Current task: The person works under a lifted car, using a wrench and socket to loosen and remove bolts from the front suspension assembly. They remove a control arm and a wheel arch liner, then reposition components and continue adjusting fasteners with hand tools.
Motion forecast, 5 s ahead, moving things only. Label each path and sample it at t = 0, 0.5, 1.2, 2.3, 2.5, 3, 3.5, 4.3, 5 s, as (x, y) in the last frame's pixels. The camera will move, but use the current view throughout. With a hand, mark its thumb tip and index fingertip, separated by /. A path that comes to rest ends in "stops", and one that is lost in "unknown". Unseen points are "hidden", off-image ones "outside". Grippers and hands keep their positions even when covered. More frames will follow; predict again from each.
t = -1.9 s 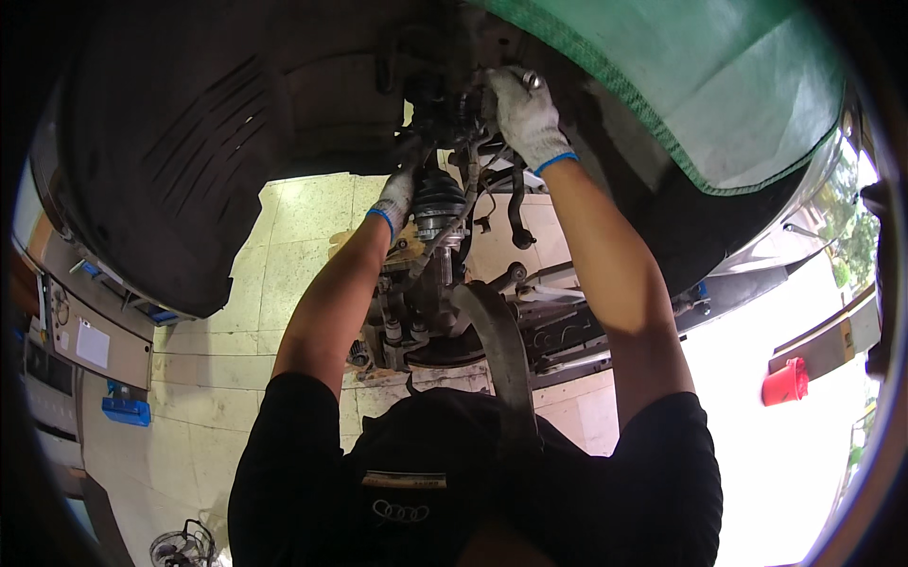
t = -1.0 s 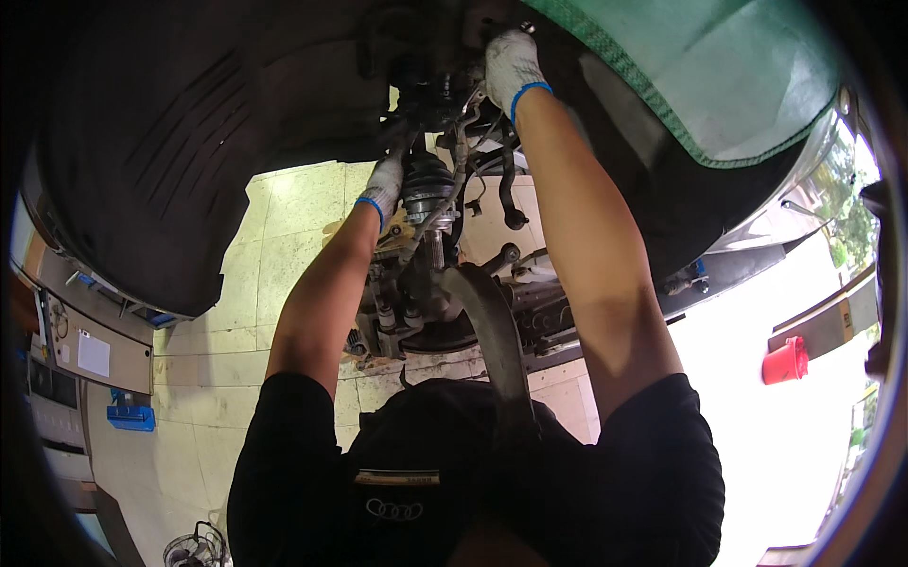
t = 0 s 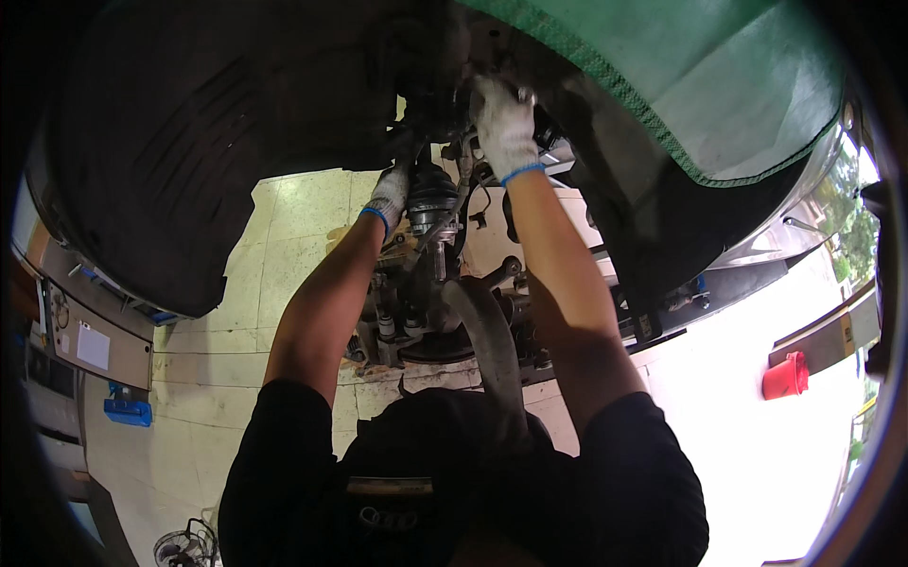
slim metal socket wrench: (522, 94) hidden hidden hidden hidden (186, 337) (138, 280) (115, 253) (112, 254)
left hand: (405, 143)/(419, 156) (409, 139)/(416, 138) (335, 259)/(338, 269) (195, 453)/(201, 448) (220, 469)/(229, 471) (204, 510)/(211, 514) (125, 336)/(130, 342) (100, 304)/(104, 308) (95, 263)/(99, 269)
right hand: (476, 95)/(468, 77) (495, 75)/(492, 53) (516, 369)/(524, 369) (367, 432)/(374, 437) (338, 426)/(345, 432) (183, 341)/(187, 346) (129, 283)/(133, 285) (109, 250)/(112, 253) (114, 235)/(118, 237)

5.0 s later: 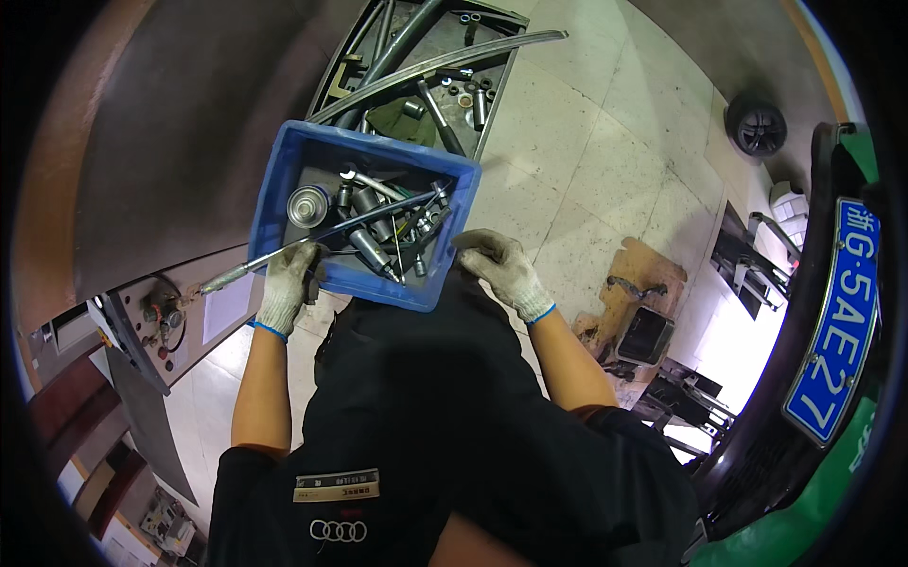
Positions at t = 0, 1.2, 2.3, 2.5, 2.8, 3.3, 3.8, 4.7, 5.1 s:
black-handled ratchet wrench: (437, 113) (465, 95) (508, 133) (537, 162) (578, 209) (600, 213) (620, 123) (429, 434) (424, 516)
chrome deep socket: (471, 31) (471, 31) (471, 31) (471, 31) (471, 31) (468, 21) (490, 44) (395, 480) (433, 509)
blue plastic tool bin: (366, 213) (362, 208) (361, 206) (361, 206) (363, 207) (332, 212) stops
left hand: (312, 242)/(324, 253) (315, 240)/(325, 253) (315, 227)/(322, 240) (316, 227)/(324, 236) (317, 234)/(330, 236) (477, 22)/(443, 13) (474, 35)/(476, 38) (419, 484)/(386, 484) (441, 520)/(443, 507)
right hand: (465, 259)/(460, 245) (449, 93)/(459, 99) (478, 81)/(487, 109) (520, 116)/(512, 131) (560, 178)/(555, 184) (586, 204)/(594, 214) (615, 97)/(602, 125) (403, 430)/(405, 415) (437, 511)/(424, 508)

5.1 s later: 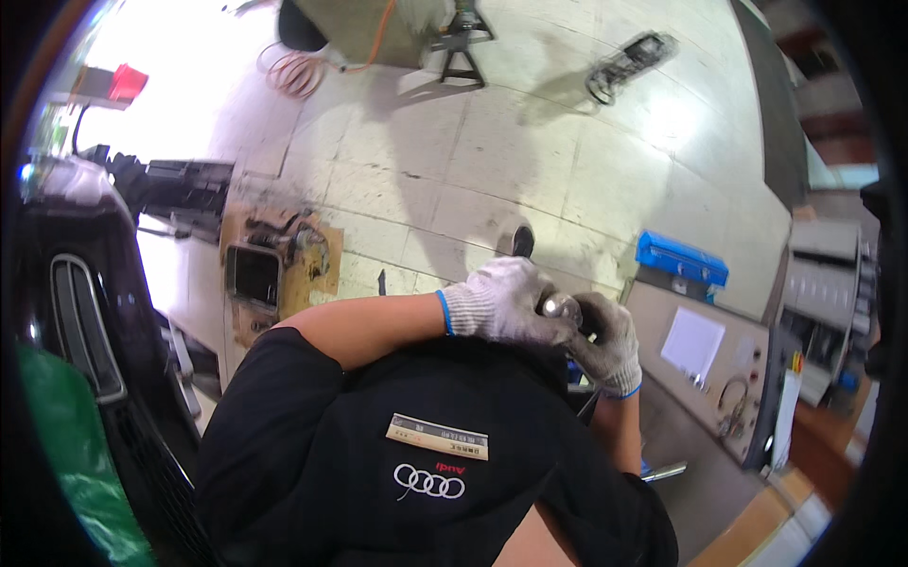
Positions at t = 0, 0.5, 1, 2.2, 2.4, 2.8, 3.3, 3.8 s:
black-handled ratchet wrench: (579, 323) (480, 78) (302, 35) (146, 105) (118, 150) (78, 242) (92, 244) (90, 235)
chrome deep socket: (558, 305) (452, 75) (282, 39) (152, 136) (122, 180) (72, 269) (76, 284) hidden
left hand: (557, 330)/(542, 304) (460, 74)/(448, 83) (272, 28)/(277, 39) (146, 131)/(151, 134) (163, 146)/(171, 147) (177, 119)/(185, 124) (160, 115)/(169, 125) (136, 123)/(143, 132)
right hand: (557, 324)/(570, 301) (467, 89)/(474, 80) (296, 39)/(309, 36) (151, 123)/(149, 129) (121, 166)/(119, 170) (72, 249)/(69, 261) (74, 264)/(68, 278) (74, 264)/(69, 272)

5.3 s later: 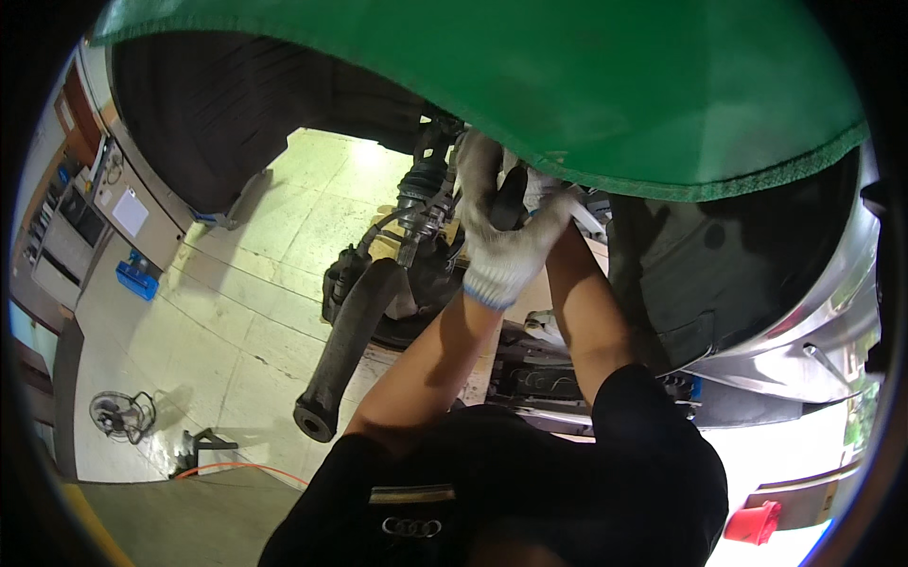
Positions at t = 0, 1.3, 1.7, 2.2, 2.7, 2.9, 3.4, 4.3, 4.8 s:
black-handled ratchet wrench: (511, 196) (511, 156) (510, 157) (510, 158) (510, 159) (509, 157) (509, 160) (508, 164) (507, 146)
left hand: (546, 199)/(500, 159) (556, 226)/(541, 211) (596, 125)/(583, 112) (542, 125)/(533, 119) (525, 229)/(535, 222) (524, 229)/(539, 226) (582, 91)/(570, 81) (524, 241)/(516, 250) (557, 188)/(527, 212)

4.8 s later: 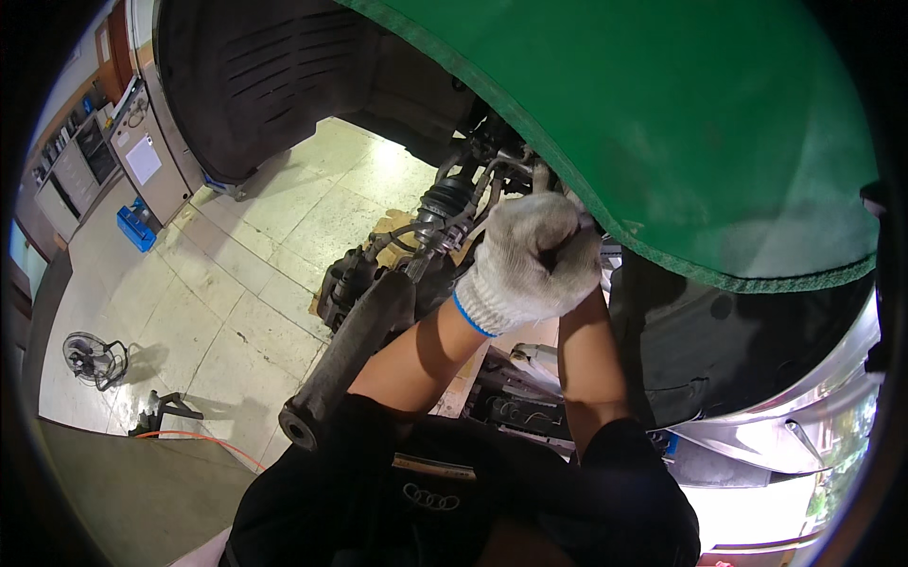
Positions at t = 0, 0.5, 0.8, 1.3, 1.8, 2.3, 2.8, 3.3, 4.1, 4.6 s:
black-handled ratchet wrench: (541, 181) (556, 215) (565, 267) (522, 461) (496, 488) (457, 456) (457, 323) (455, 297) (480, 302) (475, 298)
chrome deep socket: (514, 156) (518, 153) (547, 179) (516, 367) (506, 411) (472, 340) (438, 283) (456, 270) (465, 288) (460, 282)
drive shaft with ribbed CV boot: (445, 211) (445, 211) (445, 211) (444, 215) (467, 220) (464, 218) (481, 217) (483, 216) (476, 219) (480, 213)
left hand: (589, 236)/(556, 255) (588, 244)/(572, 212) (391, 417)/(402, 396) (459, 180)/(467, 201) (481, 189)/(492, 215) (469, 209)/(477, 228) (495, 186)/(499, 213) (497, 181)/(497, 207) (490, 184)/(479, 212) (497, 180)/(495, 216)
right hand: (536, 185)/(539, 173) (543, 173)/(547, 160) (558, 205)/(571, 194) (523, 389)/(533, 383) (505, 431)/(517, 427) (469, 372)/(482, 359) (470, 277)/(452, 267) (471, 254)/(455, 249) (465, 268)/(459, 260) (476, 250)/(461, 255)

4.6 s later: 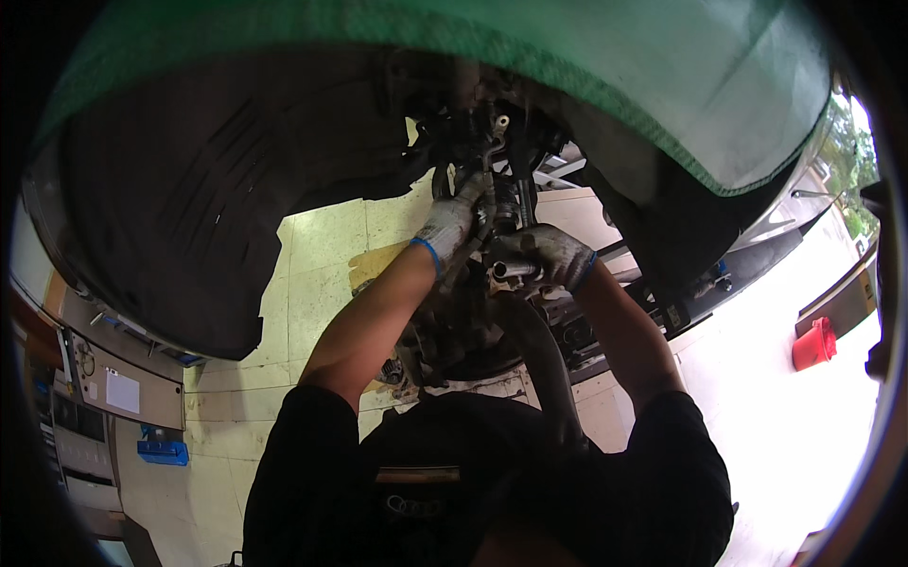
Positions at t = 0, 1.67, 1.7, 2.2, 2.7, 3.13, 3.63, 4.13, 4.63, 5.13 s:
black-handled ratchet wrench: (541, 271) (753, 392) (757, 381) (735, 312) (717, 271) stops
chrome deep socket: (511, 269) (709, 368) (716, 356) (731, 316) (741, 283) (746, 258) stops
drive shaft with ribbed CV boot: (494, 206) (479, 231) (479, 231) (479, 231) (479, 231) (479, 231) (469, 226) (514, 205) (497, 230) (490, 217)
left hand: (478, 169)/(490, 199) (408, 252)/(416, 240) (395, 255)/(399, 245) (354, 407)/(340, 392) (432, 434)/(412, 422) (445, 445)/(427, 437) (450, 382)/(445, 364) (385, 310)/(370, 286) (453, 178)/(468, 193) (446, 191)/(453, 208)
right hand: (504, 236)/(492, 249) (721, 357)/(705, 355) (732, 346)/(718, 344) (742, 253)/(739, 247) (736, 254)/(733, 243) (744, 278)/(746, 267) (450, 275)/(438, 276) (488, 238)/(486, 246) (458, 269)/(454, 260) (467, 254)/(463, 266)

